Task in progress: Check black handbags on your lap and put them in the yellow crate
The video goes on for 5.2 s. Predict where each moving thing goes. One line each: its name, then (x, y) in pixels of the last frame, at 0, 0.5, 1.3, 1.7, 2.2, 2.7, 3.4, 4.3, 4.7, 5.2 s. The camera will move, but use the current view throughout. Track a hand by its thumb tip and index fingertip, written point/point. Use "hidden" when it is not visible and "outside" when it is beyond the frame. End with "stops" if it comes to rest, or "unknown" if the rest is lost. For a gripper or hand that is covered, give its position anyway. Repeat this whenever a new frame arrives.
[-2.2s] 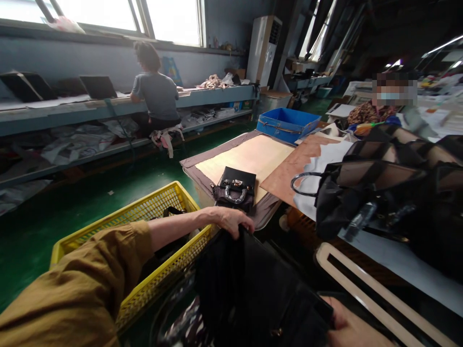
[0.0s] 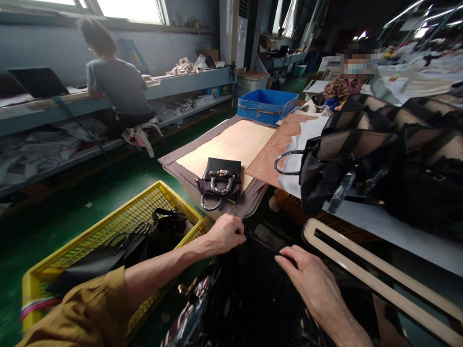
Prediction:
black handbag with wrapped handles: (252, 297) (245, 290) (234, 283) (236, 285) (237, 286) (238, 285) (238, 285) (232, 278) (233, 280) (233, 281)
left hand: (241, 238)/(241, 242) (246, 245)/(241, 237) (214, 234)/(242, 229) (234, 241)/(238, 237) (233, 233)/(230, 237) (235, 232)/(231, 236) (235, 233)/(232, 237) (224, 233)/(226, 237) (229, 232)/(230, 238) (232, 233)/(232, 238)
right hand: (279, 255)/(278, 260) (267, 246)/(265, 252) (265, 245)/(264, 248) (264, 244)/(263, 249) (265, 243)/(265, 250) (257, 242)/(255, 240) (248, 236)/(248, 239) (250, 235)/(248, 238) (247, 234)/(242, 230) (247, 232)/(245, 236)

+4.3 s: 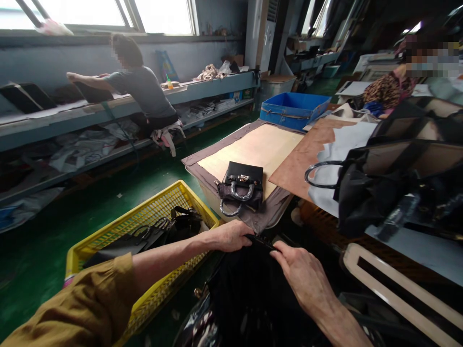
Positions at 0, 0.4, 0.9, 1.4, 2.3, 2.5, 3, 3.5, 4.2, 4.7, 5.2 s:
black handbag with wrapped handles: (255, 297) (256, 299) (256, 301) (255, 302) (274, 266) (278, 259) (262, 276) (262, 284) (267, 293) (266, 297) (263, 284)
left hand: (248, 244)/(249, 249) (253, 245)/(253, 251) (256, 246)/(255, 251) (260, 246)/(258, 252) (232, 220)/(245, 217) (242, 203)/(255, 203) (240, 239)/(252, 240) (258, 250)/(263, 240) (275, 250)/(278, 249) (276, 252)/(278, 255) (245, 247)/(251, 237)
right hand: (276, 251)/(274, 254) (273, 249)/(267, 244) (273, 247)/(270, 252) (266, 246)/(262, 247) (284, 220)/(277, 219) (294, 209)/(286, 211) (289, 246)/(284, 242) (292, 255)/(283, 256) (292, 256)/(286, 261) (288, 252)/(282, 258) (286, 251)/(283, 262)

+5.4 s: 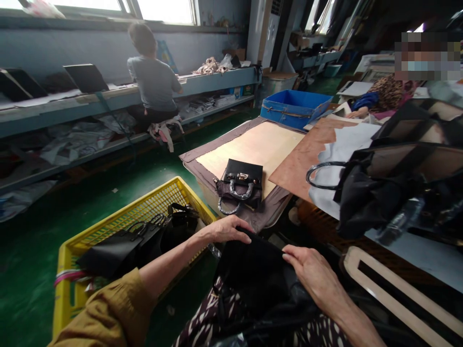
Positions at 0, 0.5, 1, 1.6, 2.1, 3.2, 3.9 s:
black handbag with wrapped handles: (260, 284) (260, 290) (258, 291) (259, 288) (258, 294) (266, 297) (260, 306)
left hand: (250, 243)/(255, 237) (252, 244)/(256, 241) (253, 242)/(255, 240) (247, 249)/(251, 237) (253, 243)/(254, 244) (259, 248)/(251, 252) (256, 272)/(258, 253)
right hand: (286, 253)/(283, 264) (268, 245)/(267, 253) (264, 244)/(266, 256) (261, 243)/(263, 256) (256, 242)/(256, 255) (309, 280)/(308, 288) (298, 279)/(302, 298)

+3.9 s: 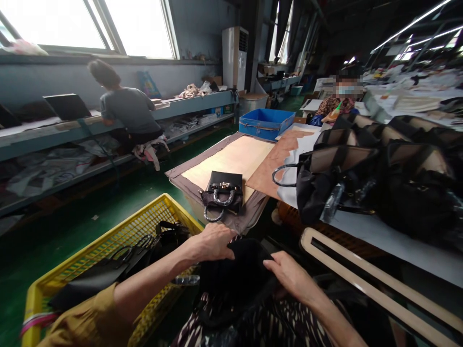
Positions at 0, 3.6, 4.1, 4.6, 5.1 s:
black handbag with wrapped handles: (239, 287) (244, 289) (243, 281) (245, 264) (244, 279)
left hand: (234, 260)/(236, 245) (211, 240)/(226, 241) (228, 249)/(246, 238) (228, 236)/(235, 235) (233, 235)/(243, 230)
right hand: (267, 260)/(271, 275) (279, 295)/(271, 266) (278, 293)/(264, 262) (282, 283)/(263, 249) (280, 271)/(268, 248)

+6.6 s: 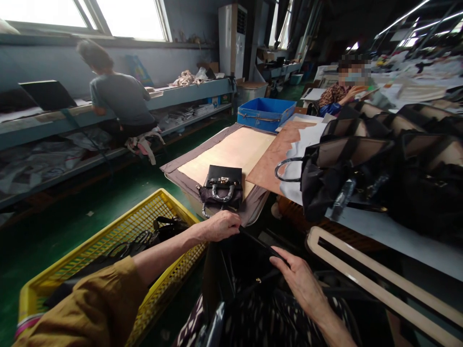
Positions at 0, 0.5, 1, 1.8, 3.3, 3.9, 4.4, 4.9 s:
right hand: (273, 255)/(268, 246) (274, 254)/(273, 246) (272, 253)/(269, 247) (268, 253)/(264, 249) (270, 249)/(268, 246) (269, 246)/(268, 248) (262, 239)/(260, 245) (262, 239)/(261, 245)

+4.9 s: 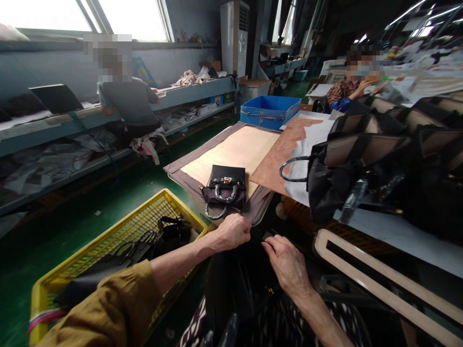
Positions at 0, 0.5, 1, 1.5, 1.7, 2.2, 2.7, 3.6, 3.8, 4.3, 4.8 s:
black handbag with wrapped handles: (250, 291) (247, 292) (263, 292) (263, 297) (264, 298) (266, 305) (265, 307) (259, 269) (250, 286) (245, 300) (244, 304)
left hand: (245, 235)/(245, 237) (247, 237)/(245, 239) (237, 249)/(250, 224) (237, 241)/(250, 242) (243, 242)/(251, 242) (249, 243)/(256, 247) (251, 245)/(254, 250) (222, 243)/(235, 233) (222, 256)/(232, 247) (230, 271)/(239, 262) (231, 275)/(240, 267)
right hand: (266, 242)/(265, 248) (259, 239)/(251, 240) (265, 245)/(265, 252) (269, 252)/(270, 262) (269, 252)/(270, 260) (263, 248)/(263, 255) (257, 248)/(256, 245) (269, 230)/(269, 236) (273, 252)/(262, 251) (267, 258)/(259, 260) (262, 256)/(262, 266)

